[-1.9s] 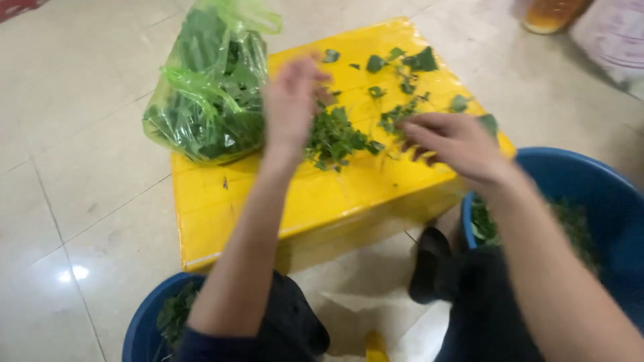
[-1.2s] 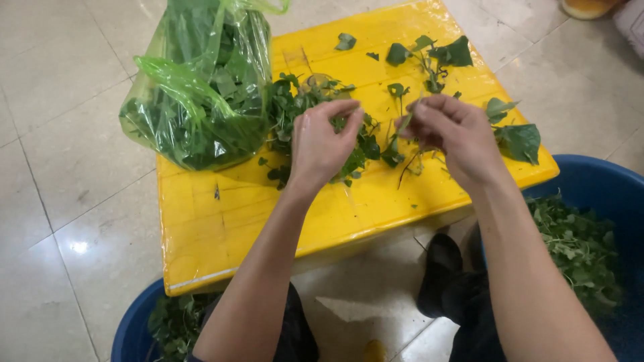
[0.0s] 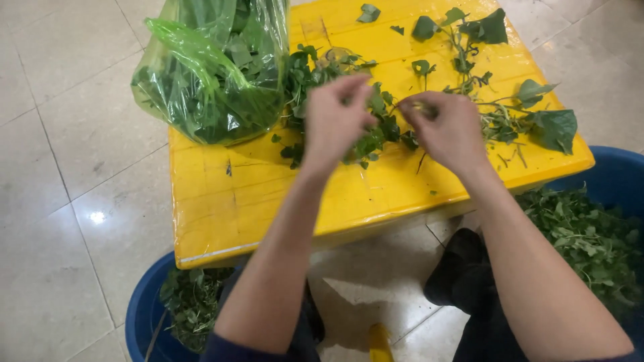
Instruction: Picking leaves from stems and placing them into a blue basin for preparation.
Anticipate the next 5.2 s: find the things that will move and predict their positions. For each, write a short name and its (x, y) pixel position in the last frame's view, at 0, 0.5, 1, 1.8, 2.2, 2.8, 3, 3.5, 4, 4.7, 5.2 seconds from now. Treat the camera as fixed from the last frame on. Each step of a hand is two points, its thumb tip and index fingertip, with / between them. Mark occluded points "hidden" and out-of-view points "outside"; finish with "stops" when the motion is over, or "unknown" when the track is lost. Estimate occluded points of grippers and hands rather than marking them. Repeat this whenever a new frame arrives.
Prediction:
handful of picked green leaves: hidden hidden hidden hidden hidden hidden (497, 116) (486, 113) (454, 124) (499, 124) (492, 123)
small leafy sprig: hidden (368, 111) (384, 125) (401, 122) (396, 123) (417, 132) hidden hidden hidden hidden hidden
left hand: (376, 98)/(377, 83) (318, 85)/(320, 77) (379, 84)/(379, 78) (407, 103)/(401, 105) (401, 98)/(397, 98) (429, 89)/(423, 88) (438, 118)/(431, 100) (416, 118)/(412, 131) (439, 108)/(424, 111) (461, 111)/(454, 122) (454, 69)/(443, 81)
right hand: (405, 102)/(407, 97) (362, 125)/(365, 118) (390, 126)/(386, 122) (401, 116)/(398, 108) (413, 111)/(402, 106) (481, 93)/(466, 98) (512, 83)/(492, 97) (474, 89)/(469, 109) (440, 110)/(431, 118) (501, 96)/(485, 112) (479, 117)/(476, 125)

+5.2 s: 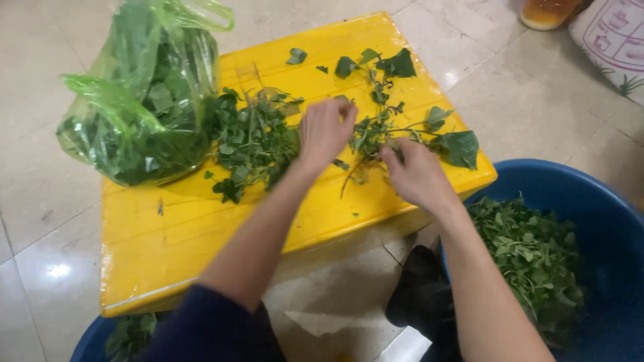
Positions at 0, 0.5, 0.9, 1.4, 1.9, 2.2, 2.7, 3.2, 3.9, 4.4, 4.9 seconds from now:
long vine stem with broad leaves: (377, 72) (385, 76) (388, 81) (396, 108) (399, 113) (405, 106) (429, 88) (463, 124) (474, 142) (529, 286) (544, 313)
handful of picked green leaves: (394, 153) (413, 150) (412, 152) (401, 172) (396, 194) (397, 188) (399, 184) (397, 184) (391, 184) (399, 174) (398, 177)
left hand: (360, 108)/(356, 117) (346, 83)/(359, 84) (371, 73)/(374, 75) (344, 112)/(350, 103) (400, 146)/(383, 169) (389, 147)/(383, 150) (389, 146)/(385, 137) (390, 169)/(393, 159) (394, 174)/(400, 166) (402, 209)/(422, 200) (454, 285)/(462, 265)
right hand: (381, 148)/(383, 155) (404, 145)/(419, 166) (403, 148)/(420, 168) (390, 176)/(395, 172) (384, 206)/(390, 196) (382, 199)/(394, 187) (383, 191)/(397, 183) (384, 190)/(395, 196) (385, 190)/(388, 186) (386, 180)/(394, 178) (381, 178)/(395, 170)

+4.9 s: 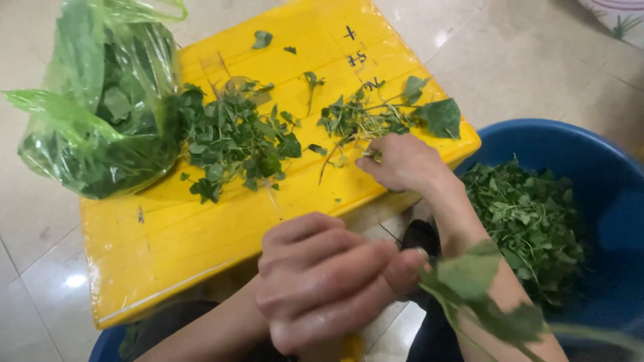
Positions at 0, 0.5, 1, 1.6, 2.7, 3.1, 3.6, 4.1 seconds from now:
long vine stem with broad leaves: (488, 302) (486, 242) (331, 95) (300, 126) (307, 146) (291, 148) (294, 142) (282, 139)
handful of picked green leaves: (373, 155) (374, 148) (351, 139) (335, 123) (339, 134) (333, 144) (319, 141) (358, 128)
left hand: (397, 277)/(408, 254) (314, 209)/(343, 200) (270, 105)/(275, 102) (290, 111)/(284, 91) (280, 105)/(284, 108) (262, 97)/(259, 103) (270, 109)/(279, 112) (259, 88)/(269, 104)
right hand: (355, 158)/(371, 148) (353, 155)/(369, 152) (321, 150)/(313, 140) (312, 118)/(307, 119) (317, 124)/(307, 127) (318, 113)/(313, 119) (285, 133)/(284, 125) (339, 95)/(336, 107)

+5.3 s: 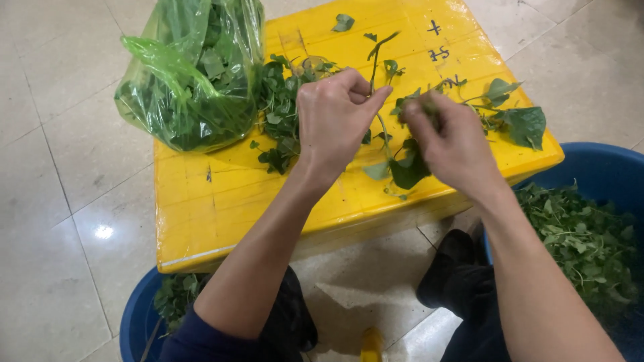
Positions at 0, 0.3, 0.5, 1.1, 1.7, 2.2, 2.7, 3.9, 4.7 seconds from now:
long vine stem with broad leaves: (382, 126) (371, 131) (373, 134) (356, 122) (348, 121) (358, 112) (370, 103) hidden hidden
handful of picked green leaves: (427, 116) (406, 141) (398, 143) (420, 144) (414, 146) (407, 162) (413, 157) (454, 123) (411, 128)
left hand: (384, 88)/(371, 97) (368, 88)/(358, 108) (366, 89)/(355, 109) (349, 71)/(339, 99) (340, 62)/(334, 89) (352, 54)/(346, 88) (373, 62)/(360, 86) (318, 137)/(313, 119) (370, 116)/(372, 113)
right hand: (413, 109)/(404, 119) (380, 140)/(379, 134) (384, 147)/(377, 134) (416, 98)/(409, 113) (423, 89)/(418, 105) (384, 128)/(368, 135) (394, 121)/(388, 136) (486, 73)/(474, 89) (389, 120)/(382, 114)

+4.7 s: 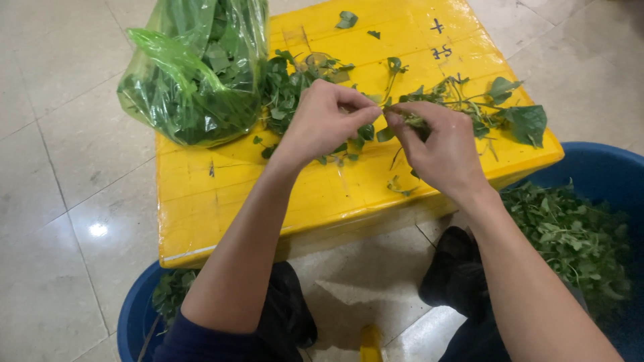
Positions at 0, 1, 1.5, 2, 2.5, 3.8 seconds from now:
handful of picked green leaves: (417, 125) (488, 131) (427, 131) (423, 128) (424, 117) (460, 135)
left hand: (376, 112)/(377, 110) (385, 108)/(400, 104) (325, 113)/(323, 125) (366, 98)/(363, 102) (396, 89)/(388, 96) (430, 108)/(427, 104)
right hand: (395, 116)/(388, 111) (481, 102)/(472, 112) (417, 116)/(411, 121) (411, 108)/(400, 105) (404, 108)/(399, 108) (460, 87)/(450, 111)

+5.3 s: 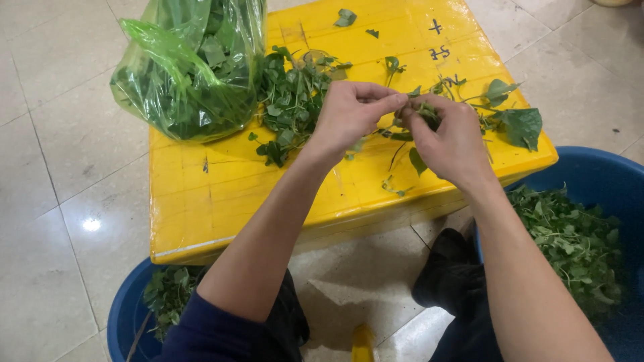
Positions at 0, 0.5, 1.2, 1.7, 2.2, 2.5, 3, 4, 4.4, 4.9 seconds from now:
handful of picked green leaves: (424, 126) (422, 141) (590, 167) hidden hidden hidden hidden hidden hidden hidden
small leafy sprig: hidden hidden hidden (333, 113) (332, 107) (347, 105) (363, 108) hidden hidden hidden
left hand: (405, 97)/(399, 96) (406, 94)/(400, 92) (387, 106)/(396, 98) (328, 101)/(318, 121) (325, 80)/(323, 87) (338, 81)/(337, 89) (363, 114)/(360, 127) (319, 115)/(325, 129) (345, 89)/(348, 88) (344, 135)/(341, 124)
right hand: (409, 113)/(398, 109) (403, 104)/(394, 111) (602, 97)/(590, 107) (469, 115)/(472, 109) (411, 136)/(411, 134) (400, 117)/(398, 113) (394, 112)/(389, 113) (344, 132)/(351, 136) (384, 113)/(388, 121) (524, 127)/(532, 126)

